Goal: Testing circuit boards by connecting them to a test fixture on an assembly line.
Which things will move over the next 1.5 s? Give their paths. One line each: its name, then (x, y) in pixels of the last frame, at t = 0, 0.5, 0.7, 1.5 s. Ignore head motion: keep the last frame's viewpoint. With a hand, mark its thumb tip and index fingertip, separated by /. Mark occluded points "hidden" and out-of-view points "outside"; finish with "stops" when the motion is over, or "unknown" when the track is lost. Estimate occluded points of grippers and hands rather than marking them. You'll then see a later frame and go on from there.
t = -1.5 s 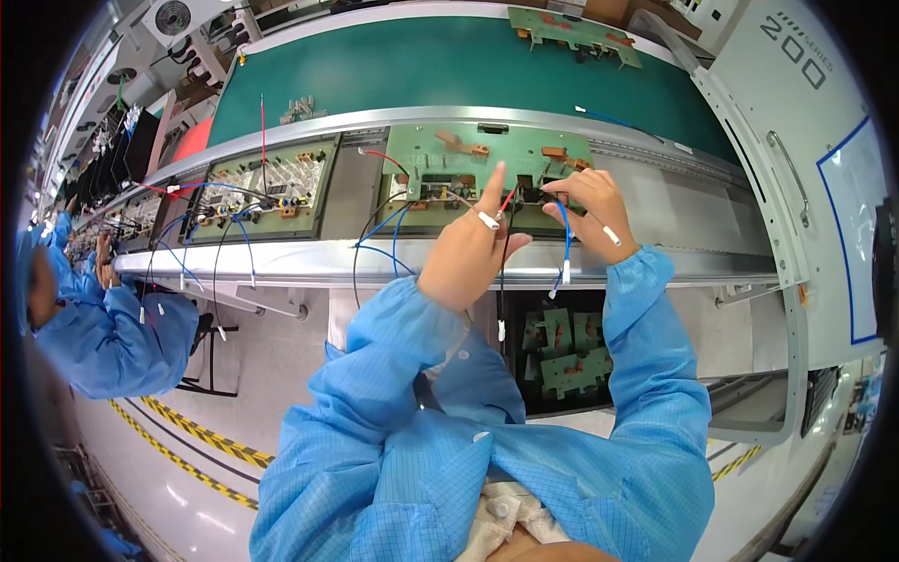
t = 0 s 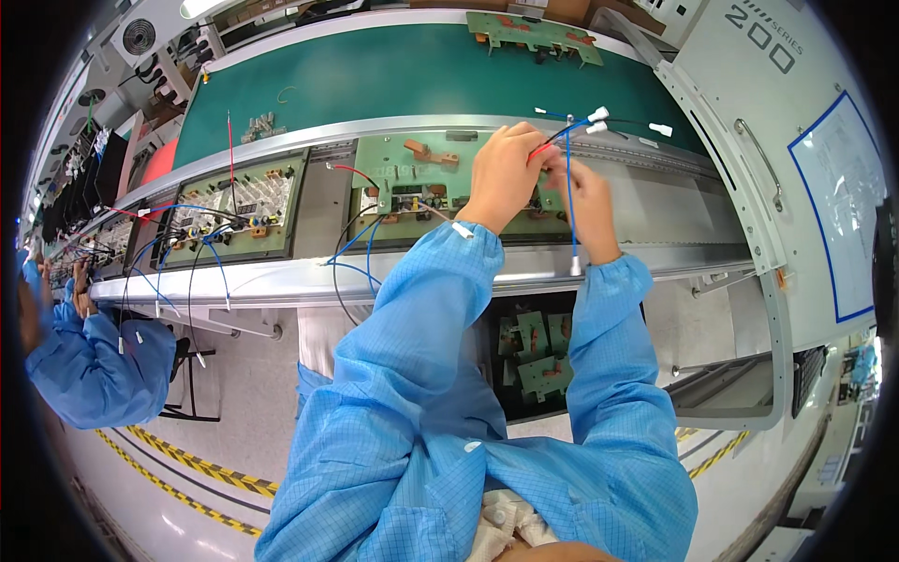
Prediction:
bunch of red, blue and black wires with white connectors: (566, 140) (556, 142) (560, 142) (587, 148)
left hand: (553, 154)/(550, 153) (544, 153)/(539, 155) (548, 157)/(544, 154) (549, 174)/(554, 150)
right hand: (558, 170)/(551, 167) (546, 165)/(547, 160) (560, 161)/(560, 145) (581, 145)/(580, 146)

